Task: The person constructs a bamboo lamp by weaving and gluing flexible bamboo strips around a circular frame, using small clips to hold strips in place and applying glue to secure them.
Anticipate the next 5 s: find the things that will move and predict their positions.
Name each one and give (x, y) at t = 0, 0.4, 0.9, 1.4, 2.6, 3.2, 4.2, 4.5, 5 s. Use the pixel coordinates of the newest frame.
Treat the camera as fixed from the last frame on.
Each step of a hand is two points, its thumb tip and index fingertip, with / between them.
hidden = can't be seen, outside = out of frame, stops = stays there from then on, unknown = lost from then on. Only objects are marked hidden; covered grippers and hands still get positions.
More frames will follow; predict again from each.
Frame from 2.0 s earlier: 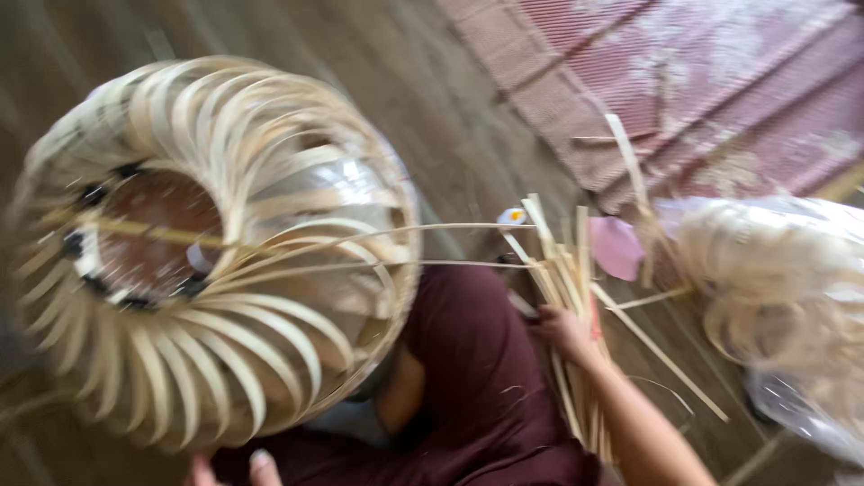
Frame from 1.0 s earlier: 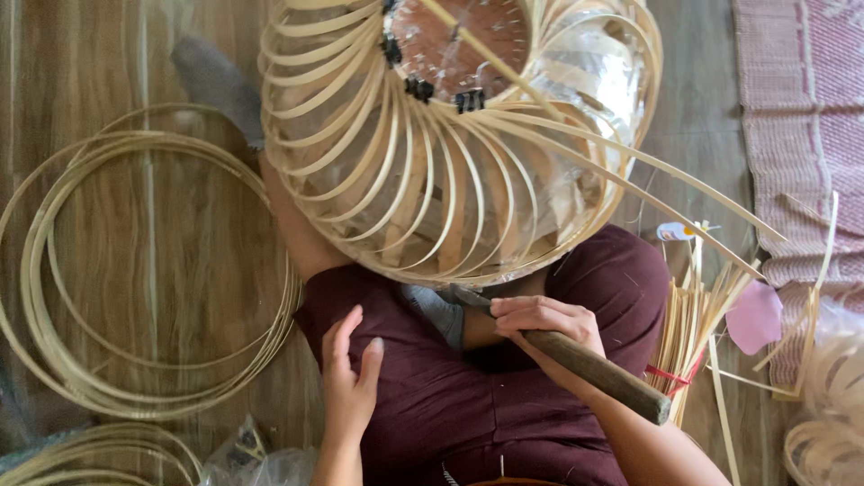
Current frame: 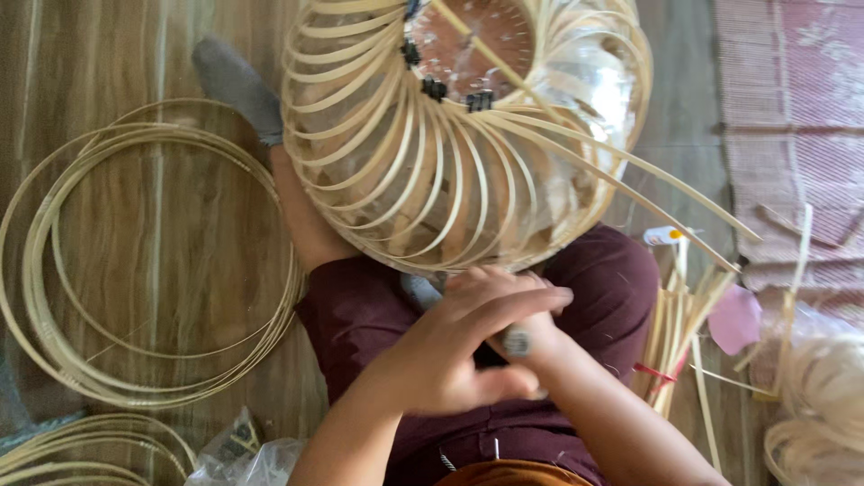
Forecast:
wooden-handled knife: (510, 340) (489, 301) (422, 268) (416, 266) (523, 287) (557, 284) (606, 305) (566, 291) (510, 284)
thin bamboo strip: (614, 182) (614, 182) (539, 191) (537, 192) (542, 192) (559, 193) stops
thin bamboo strip: (635, 159) (635, 159) (635, 159) (635, 159) (635, 159) (635, 159) (635, 159) (635, 159) (571, 201)
left hand: (518, 361)/(540, 294) (528, 316)/(550, 297) (465, 248)/(470, 233) (457, 242)/(460, 226) (559, 270)/(568, 251) (583, 316)/(583, 257) (431, 300)/(434, 284) (552, 332)/(545, 268) (557, 269)/(568, 250)
right hand: (456, 309)/(455, 293) (665, 253)/(704, 223) (504, 273)/(511, 267) (489, 273)/(498, 269) (498, 271)/(512, 263) (491, 288)/(492, 277) (542, 294)/(545, 275) (516, 289)/(527, 272) (673, 236)/(703, 222)

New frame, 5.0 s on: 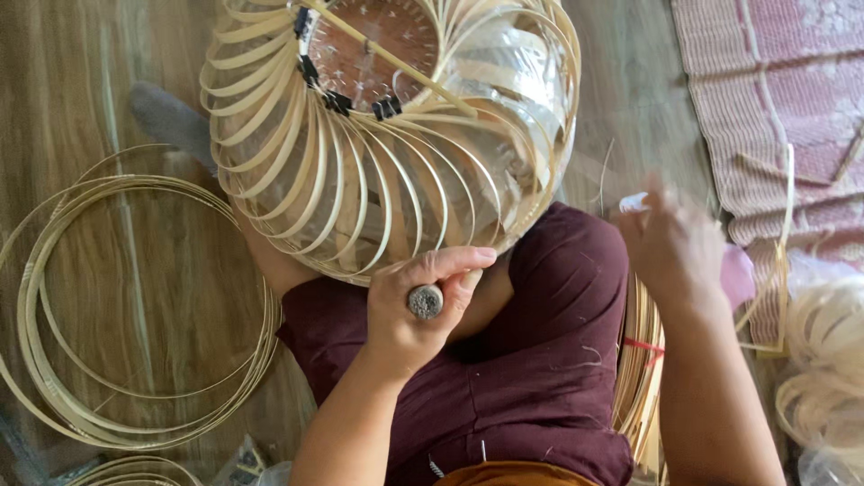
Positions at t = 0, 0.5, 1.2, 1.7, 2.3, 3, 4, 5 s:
round woven bamboo lamp on its mold: (391, 111) (391, 111) (391, 111) (391, 111) (391, 111) (385, 119) (389, 118) (388, 154)
wooden-handled knife: (425, 301) (403, 294) (479, 317) (523, 267) (709, 295) hidden hidden hidden
thin bamboo strip: (497, 196) (490, 181) (485, 183) (493, 192) (493, 192) (493, 192) hidden hidden
left hand: (473, 277)/(480, 256) (444, 254)/(448, 237) (523, 299)/(533, 277) (501, 329)/(494, 249) (414, 316)/(421, 284) (446, 327)/(448, 289) (445, 344)/(417, 298) (363, 218)/(348, 163)
right hand: (620, 210)/(649, 189) (477, 264)/(484, 257) (471, 262)/(475, 254) (505, 262)/(497, 247) (683, 302)/(691, 295) (630, 266)/(636, 254) (564, 177)/(552, 167) (380, 248)/(378, 221)

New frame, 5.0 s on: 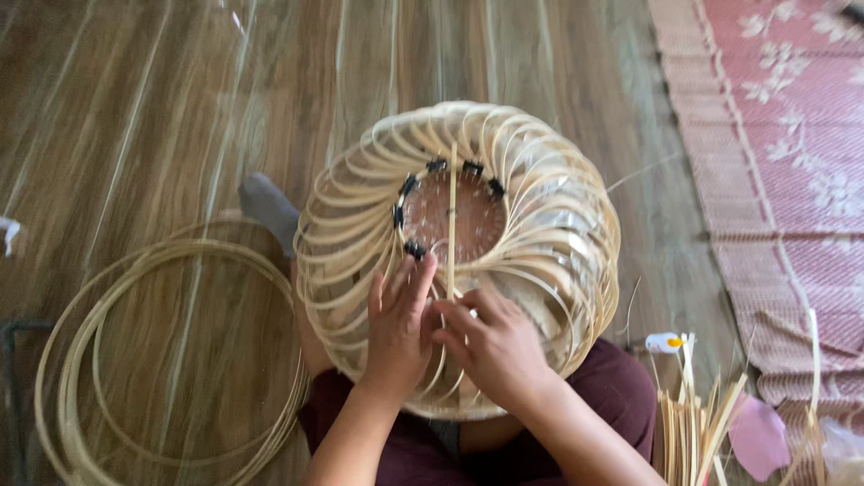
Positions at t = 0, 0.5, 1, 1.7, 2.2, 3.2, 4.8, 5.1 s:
round woven bamboo lamp on its mold: (456, 257) (451, 256) (448, 263) (436, 242) stops
black binder clip: (436, 166) (436, 166) (418, 165) hidden hidden (489, 224) hidden hidden
short flat bamboo strip: hidden hidden hidden hidden hidden hidden (722, 378) (850, 364)
left hand: (428, 306)/(427, 262) (421, 302)/(418, 260) (441, 312)/(433, 265) (425, 298)/(404, 250) (419, 300)/(405, 254) (440, 313)/(430, 265) unknown
right hand: (445, 336)/(447, 313) (452, 311)/(464, 297) (423, 175)/(421, 150) (478, 246)/(465, 236) (461, 301)/(464, 291) (502, 238)/(504, 209) (694, 362)/(693, 362) (834, 356)/(855, 347)

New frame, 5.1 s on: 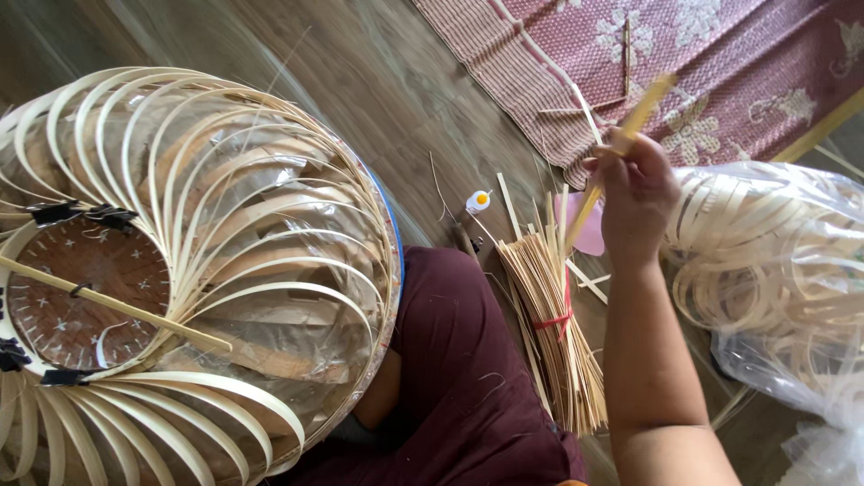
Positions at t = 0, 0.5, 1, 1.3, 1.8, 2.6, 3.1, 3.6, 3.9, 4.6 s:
short flat bamboo strip: (621, 149) (616, 222) hidden hidden hidden hidden hidden hidden hidden hidden
thin bamboo strip: hidden (521, 277) (543, 271) (521, 385) (339, 480) (310, 379) (263, 388) (281, 404) (270, 433) (274, 415)
right hand: (601, 165)/(610, 147) (514, 243)/(513, 237) (534, 219)/(533, 209) (461, 309)/(445, 283) (324, 461)/(294, 418) (327, 369)/(306, 357) (294, 376)/(263, 370) (277, 383)/(257, 371) (263, 397)/(244, 388) (274, 387)/(259, 375)

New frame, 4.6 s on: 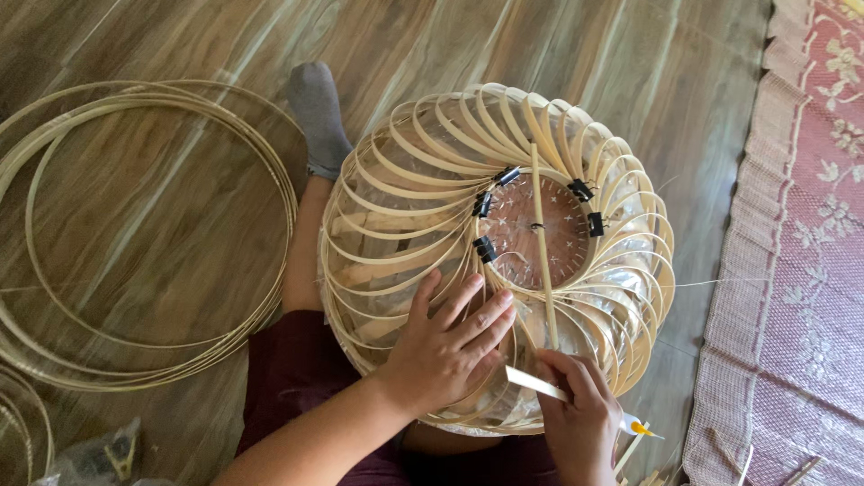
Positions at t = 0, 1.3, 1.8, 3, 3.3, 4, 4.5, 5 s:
thin bamboo strip: (537, 385) (554, 370) (553, 370) (553, 350) (576, 412) stops
left hand: (503, 352)/(514, 310) (514, 356)/(524, 301) (513, 353)/(524, 300) (521, 346)/(534, 298) (523, 347)/(531, 299) (516, 342)/(522, 294) (515, 342)/(519, 294) (521, 332)/(532, 286)
right hand: (543, 370)/(548, 355) (572, 354)/(571, 335) (571, 357)/(569, 339) (572, 363)/(580, 336) (686, 461)/(688, 450) (600, 456)/(602, 457) (597, 473)/(611, 474) outside

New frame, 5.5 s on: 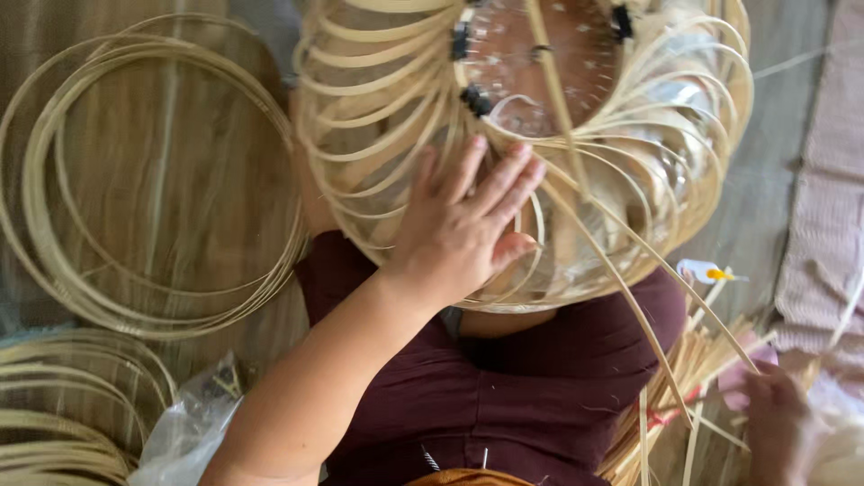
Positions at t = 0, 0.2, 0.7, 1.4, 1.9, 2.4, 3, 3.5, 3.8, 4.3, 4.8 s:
thin bamboo strip: (661, 263) (661, 263) (661, 263) (661, 263) (677, 248) (654, 223) (627, 256) (653, 237) (604, 240) (589, 230) (571, 225)
flat bamboo strip: (813, 354) (836, 339) (703, 364) (859, 309) (812, 433) (719, 368) (630, 307) (754, 209) (673, 205) (634, 183) (614, 172)
left hand: (536, 243)/(540, 166) (530, 246)/(546, 171) (534, 240)/(549, 167) (530, 233)/(546, 165) (531, 242)/(532, 174) (518, 255)/(527, 190) (517, 255)/(526, 191) (514, 254)/(520, 190) stops
right hand: (750, 374)/(753, 379) (806, 384)/(799, 376) (686, 391)/(681, 389) (832, 374)/(829, 367) (720, 282)/(720, 272) (697, 271)/(699, 260) (686, 330)/(679, 314) (686, 289)/(687, 274) (649, 280)/(649, 264) (623, 264)/(619, 240) (611, 255)/(605, 231)

